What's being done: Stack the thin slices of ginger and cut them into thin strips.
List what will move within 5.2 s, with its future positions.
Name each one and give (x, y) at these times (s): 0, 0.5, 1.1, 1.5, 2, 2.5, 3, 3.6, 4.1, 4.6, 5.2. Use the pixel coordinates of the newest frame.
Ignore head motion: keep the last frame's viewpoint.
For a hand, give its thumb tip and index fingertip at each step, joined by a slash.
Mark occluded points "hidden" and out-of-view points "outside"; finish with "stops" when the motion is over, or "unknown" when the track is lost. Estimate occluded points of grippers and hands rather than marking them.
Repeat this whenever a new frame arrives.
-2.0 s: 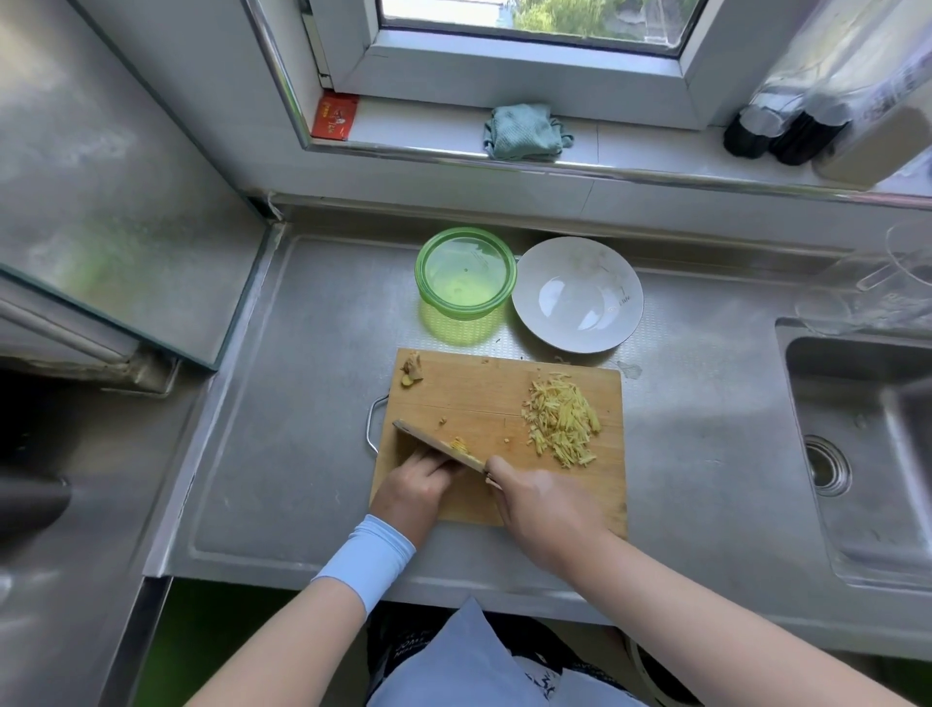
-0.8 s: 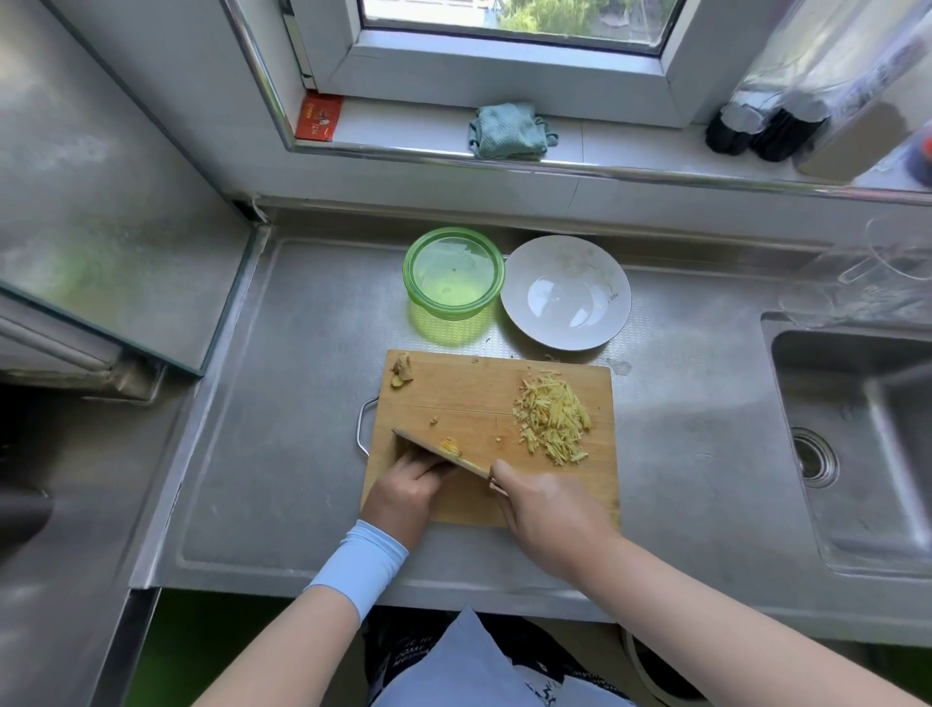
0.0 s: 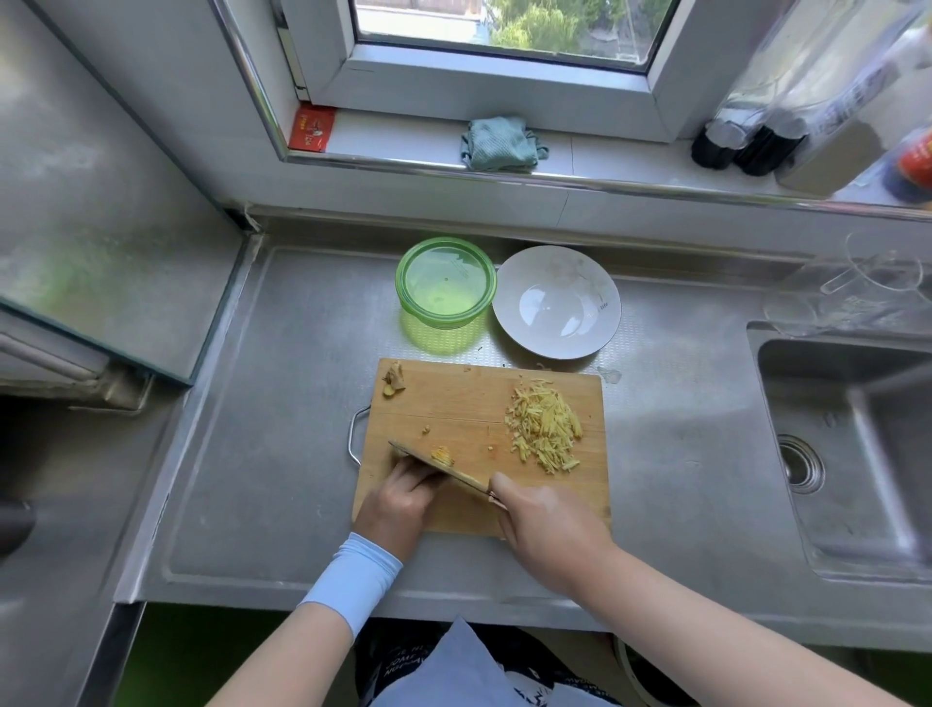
steel cleaver: (444, 469) (446, 468) (444, 467) (447, 467) (443, 465) (432, 461) (442, 468) (425, 461) (441, 471) stops
right hand: (504, 500)/(506, 501) (503, 499)/(509, 499) (503, 499)/(512, 501) (500, 500)/(513, 502) (498, 493)/(511, 498) (484, 489)/(498, 494) (497, 496)/(508, 502) (481, 493)/(490, 496) (498, 503)/(504, 505) (493, 501)/(494, 502) (491, 504)/(498, 507)

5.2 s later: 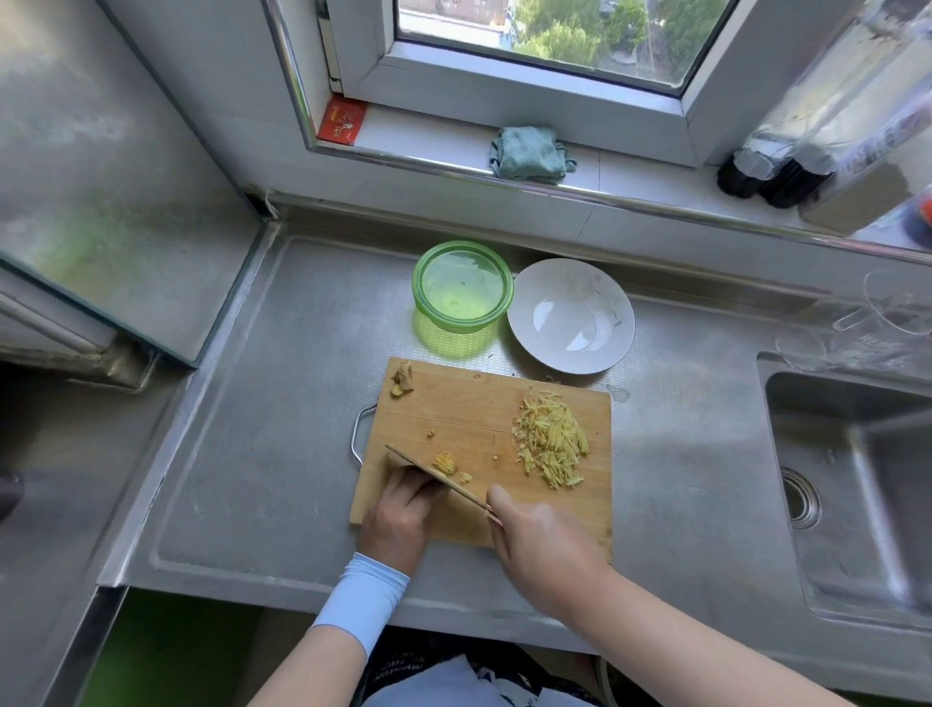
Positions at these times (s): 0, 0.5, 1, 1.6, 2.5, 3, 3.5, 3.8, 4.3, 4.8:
left hand: (422, 486)/(447, 475) (421, 484)/(444, 475) (432, 474)/(437, 481) (427, 483)/(440, 479) (432, 481)/(442, 479) (425, 487)/(439, 481) (424, 493)/(436, 486) (427, 485)/(431, 493) (429, 481)/(432, 488) (419, 500)/(439, 485)
right hand: (495, 514)/(502, 518) (493, 515)/(499, 515) (479, 507)/(484, 508) (492, 517)/(500, 522) (491, 515)/(499, 519) (489, 515)/(500, 519) (478, 507)/(490, 512) (482, 509)/(490, 512) (487, 514)/(497, 518) (489, 515)/(499, 518)

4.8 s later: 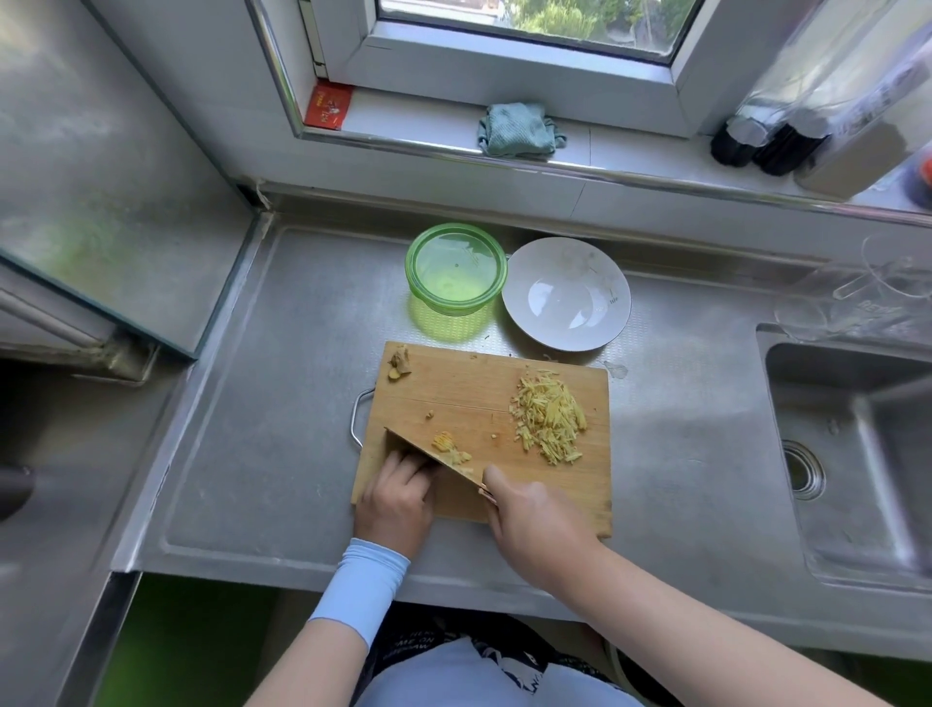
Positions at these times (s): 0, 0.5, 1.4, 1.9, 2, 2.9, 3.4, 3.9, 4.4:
steel cleaver: (437, 459) (432, 456) (440, 463) (427, 454) (421, 452) (432, 462) (429, 456) (418, 450) (432, 459)
right hand: (487, 492)/(497, 494) (481, 491)/(489, 493) (490, 497)/(496, 496) (480, 489)/(486, 488) (473, 486)/(474, 477) (482, 498)/(490, 501) (475, 494)/(482, 495) (469, 488)/(469, 479) (480, 498)/(489, 502)

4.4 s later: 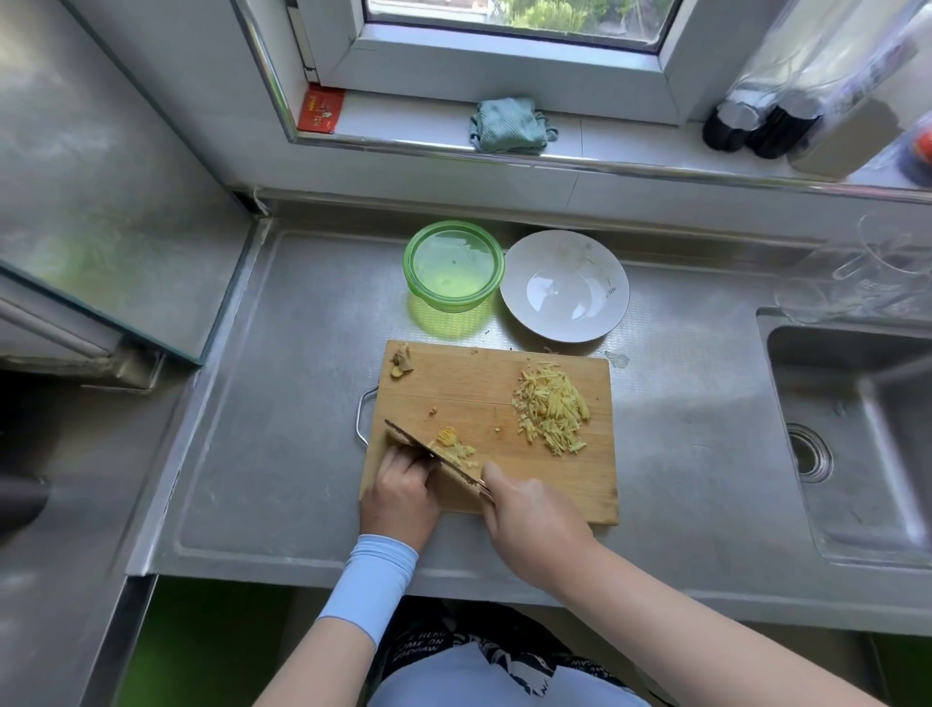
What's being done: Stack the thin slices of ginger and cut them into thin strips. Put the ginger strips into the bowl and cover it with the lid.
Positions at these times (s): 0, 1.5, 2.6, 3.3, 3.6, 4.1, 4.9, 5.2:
steel cleaver: (437, 453) (464, 422) (487, 391) (520, 385) (473, 428) (497, 412) (481, 400) (481, 400)
left hand: (420, 475)/(431, 472) (402, 425)/(413, 418) (388, 367)/(414, 350) (414, 358)/(437, 340) (407, 387)/(421, 385) (448, 426)/(460, 422) (415, 277)/(431, 259) (398, 263)/(423, 239)
right hand: (485, 490)/(495, 494) (493, 458)/(490, 474) (501, 430)/(491, 448) (554, 421)/(552, 441) (517, 473)/(523, 464) (558, 459)/(549, 444) (466, 298)/(463, 277) (420, 316)/(447, 276)

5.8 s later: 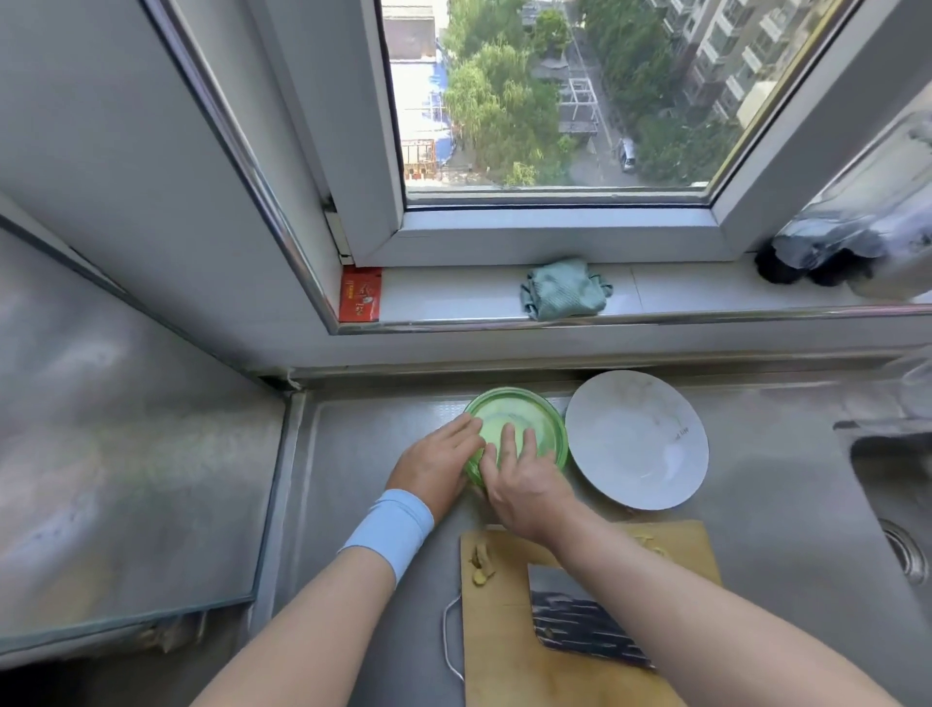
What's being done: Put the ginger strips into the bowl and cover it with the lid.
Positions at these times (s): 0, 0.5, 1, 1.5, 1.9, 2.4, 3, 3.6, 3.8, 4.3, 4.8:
steel cleaver: (582, 615) (582, 615) (582, 615) (582, 615) (615, 635) (636, 650) (781, 609) (743, 633) (720, 626) (693, 622) (666, 606)
green plastic lid: (515, 431) (517, 435) (414, 494) (373, 581) stops
pile of ginger strips: (651, 545) (651, 545) (651, 545) (651, 545) (651, 545) (651, 545) (651, 545) (656, 590) (652, 583) (646, 584) (629, 563)
left hand: (458, 484)/(479, 455) (468, 456)/(479, 402) (381, 461)/(382, 443) (390, 527)/(379, 486) (563, 621)/(569, 574) (602, 637)/(599, 589) (644, 581)/(639, 536) (679, 610)/(660, 530) (708, 635)/(657, 530) (713, 626)/(666, 530) (681, 599)/(661, 535)
right hand: (487, 470)/(510, 467) (518, 460)/(506, 431) (450, 470)/(442, 438) (466, 560)/(445, 524) (708, 693)/(693, 660) (748, 704)/(722, 673) (822, 700)/outside outside (750, 706)/outside (709, 699)/outside (672, 703)/outside

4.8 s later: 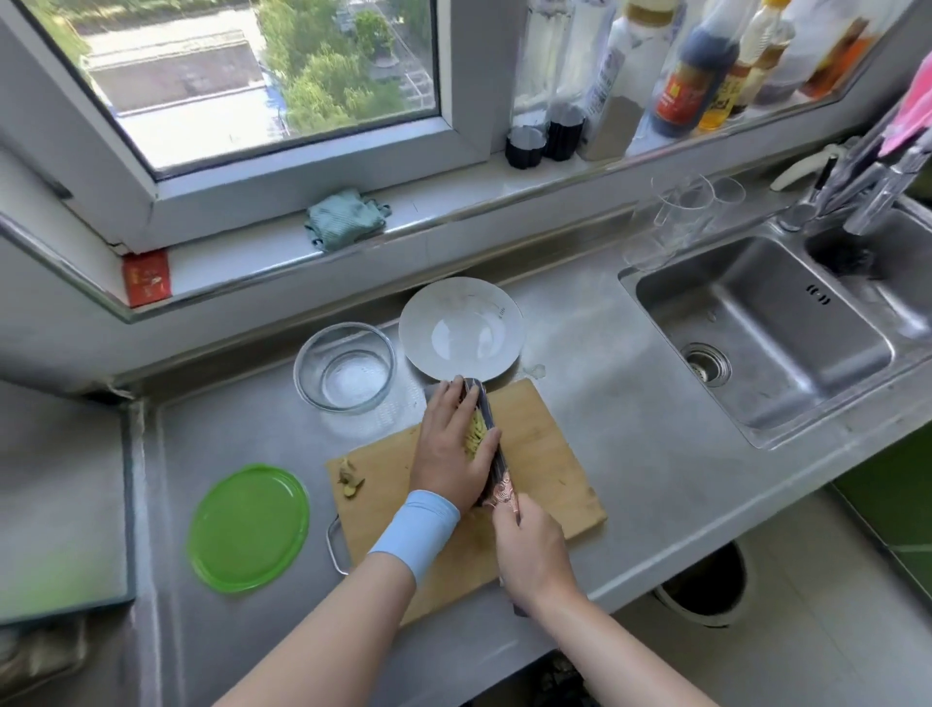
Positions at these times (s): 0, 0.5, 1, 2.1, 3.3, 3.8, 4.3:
steel cleaver: (488, 437) (324, 332) (308, 319) (263, 354) (295, 351) (299, 362) (463, 389)
pile of ginger strips: (475, 429) (370, 338) (353, 378) (328, 370) stops
left hand: (493, 425)/(473, 386) (384, 336)/(380, 311) (342, 358)/(348, 345) (262, 347)/(275, 312) (308, 350)/(332, 348) (321, 359)/(322, 353) (367, 389)/(379, 367)
right hand: (504, 503)/(497, 528) (384, 394)/(378, 416) (394, 393)/(386, 413) (390, 402)/(406, 389) (408, 392)/(414, 378) (424, 412)/(439, 412) (539, 424)/(540, 463)

